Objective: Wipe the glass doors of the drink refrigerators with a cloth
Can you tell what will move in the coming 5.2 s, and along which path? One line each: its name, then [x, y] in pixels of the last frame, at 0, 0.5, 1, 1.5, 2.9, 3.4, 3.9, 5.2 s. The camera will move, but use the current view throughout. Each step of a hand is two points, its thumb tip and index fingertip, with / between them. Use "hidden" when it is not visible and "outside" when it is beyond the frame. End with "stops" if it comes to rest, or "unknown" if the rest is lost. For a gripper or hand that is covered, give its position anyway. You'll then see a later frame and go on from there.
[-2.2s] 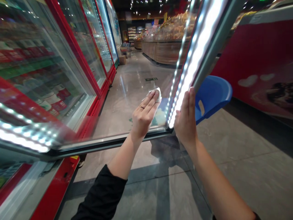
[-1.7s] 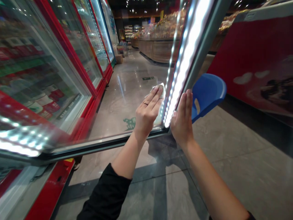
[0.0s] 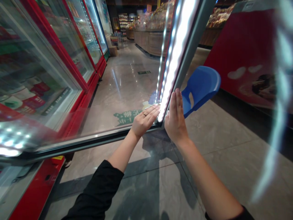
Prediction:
white wiping cloth: [157, 108] [152, 109] [146, 100] [137, 102] [134, 107] [123, 112] [116, 113] [69, 107]
left hand: [154, 117]/[161, 111] [150, 117]/[159, 112] [144, 111]/[153, 104] [134, 113]/[142, 105] [132, 115]/[140, 110] [121, 122]/[127, 116] [113, 123]/[120, 118] [69, 120]/[72, 113]
right hand: [171, 111]/[176, 94] [170, 111]/[177, 93] [164, 112]/[166, 94] [154, 114]/[150, 96] [159, 112]/[159, 93] [152, 113]/[148, 93] [137, 112]/[125, 94] [98, 112]/[91, 94]

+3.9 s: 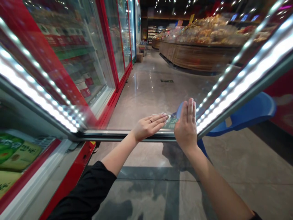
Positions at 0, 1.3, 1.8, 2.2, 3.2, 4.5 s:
white wiping cloth: [165, 117] [136, 104] [130, 106] [123, 114] [119, 104] [87, 111]
left hand: [162, 125]/[168, 122] [132, 114]/[140, 109] [125, 116]/[131, 111] [119, 122]/[125, 118] [114, 116]/[122, 110] [89, 118]/[88, 112]
right hand: [181, 119]/[187, 103] [149, 112]/[162, 97] [140, 113]/[147, 97] [132, 115]/[135, 99] [127, 115]/[129, 97] [113, 115]/[113, 98]

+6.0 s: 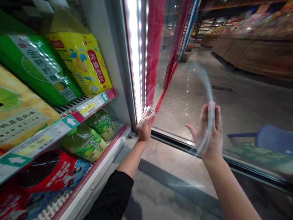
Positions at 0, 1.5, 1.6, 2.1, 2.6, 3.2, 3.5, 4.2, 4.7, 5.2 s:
white wiping cloth: [149, 112] [170, 119] [180, 117] [198, 128] [215, 134] [233, 144] [243, 152] [288, 155] outside outside
left hand: [151, 117]/[154, 112] [170, 125]/[177, 124] [176, 125]/[183, 124] [191, 133]/[203, 134] [207, 142]/[219, 146] [220, 147]/[228, 152] [232, 156]/[245, 160] [269, 158]/[287, 162] outside outside
right hand: [186, 123]/[206, 106] [240, 124]/[268, 100] [242, 124]/[265, 101] [256, 140]/[270, 122] [252, 145]/[242, 130] outside/[290, 138] outside outside outside outside

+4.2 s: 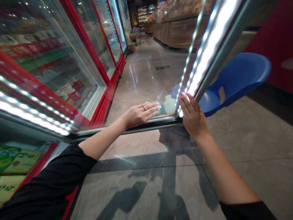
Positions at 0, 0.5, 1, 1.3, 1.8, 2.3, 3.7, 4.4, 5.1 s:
white wiping cloth: [157, 107] [173, 105] [178, 108] [174, 114] [175, 114] [172, 118] [173, 106] [167, 116] [166, 107]
left hand: [151, 114]/[158, 112] [168, 111]/[174, 110] [174, 113]/[178, 112] [172, 119]/[175, 117] [171, 120]/[177, 118] [169, 122]/[174, 120] [168, 112]/[175, 109] [164, 120]/[170, 118] [159, 116]/[169, 111]
right hand: [185, 109]/[181, 97] [191, 110]/[191, 99] [193, 112]/[194, 99] [193, 112]/[193, 100] [193, 112]/[193, 98] [190, 112]/[192, 98] [186, 113]/[190, 100] [178, 114]/[178, 102] [179, 115]/[177, 101]

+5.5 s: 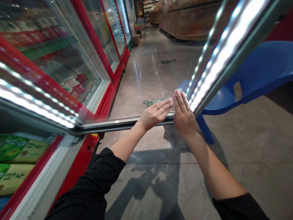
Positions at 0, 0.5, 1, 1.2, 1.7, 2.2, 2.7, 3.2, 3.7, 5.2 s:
white wiping cloth: [170, 103] [152, 104] [141, 106] [123, 105] [117, 109] [106, 112] [84, 117] [80, 118] [83, 118] [95, 121]
left hand: [165, 111]/[173, 107] [146, 113]/[154, 108] [135, 114]/[143, 111] [118, 115]/[124, 110] [113, 118]/[119, 114] [103, 120]/[107, 115] [89, 120]/[82, 114] [83, 121]/[77, 116] [87, 123]/[85, 117] [96, 126]/[97, 120]
right hand: [178, 110]/[175, 95] [170, 111]/[163, 97] [153, 111]/[140, 99] [151, 111]/[139, 99] [132, 110]/[116, 98] [128, 111]/[119, 98] [111, 112]/[93, 101] [112, 111]/[98, 99] [116, 108]/[105, 102] [125, 104]/[111, 92]

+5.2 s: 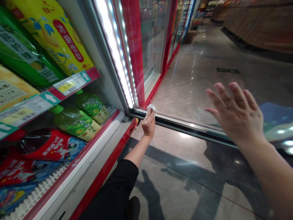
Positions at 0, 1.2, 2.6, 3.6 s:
white wiping cloth: [152, 109] [161, 109] [170, 115] [184, 107]
left hand: [151, 114]/[154, 109] [157, 115]/[165, 110] [164, 122]/[174, 119] [176, 116]/[189, 112]
right hand: [204, 107]/[204, 91] [214, 113]/[214, 101] [214, 119]/[210, 109] [222, 121]/[222, 111]

